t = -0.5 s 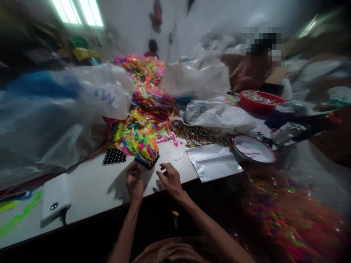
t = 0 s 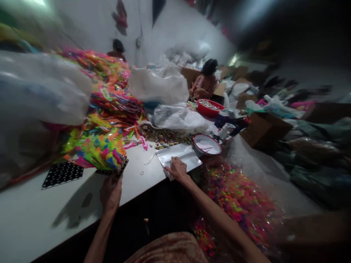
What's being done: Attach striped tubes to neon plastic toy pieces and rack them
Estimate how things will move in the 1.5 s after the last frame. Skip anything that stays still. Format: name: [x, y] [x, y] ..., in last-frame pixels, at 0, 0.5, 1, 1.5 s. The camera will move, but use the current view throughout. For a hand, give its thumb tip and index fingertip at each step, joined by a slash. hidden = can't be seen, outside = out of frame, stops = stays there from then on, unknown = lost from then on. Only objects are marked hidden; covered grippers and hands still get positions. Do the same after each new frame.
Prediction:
clear plastic bag: [179, 159] [182, 157] [182, 142] [176, 142]
left hand: [121, 178]/[119, 175] [161, 178]/[161, 174] [179, 163]/[179, 151] [167, 154]/[164, 150]
right hand: [165, 168]/[168, 162] [170, 149]/[173, 153] [181, 124]/[185, 128] [180, 121]/[181, 124]

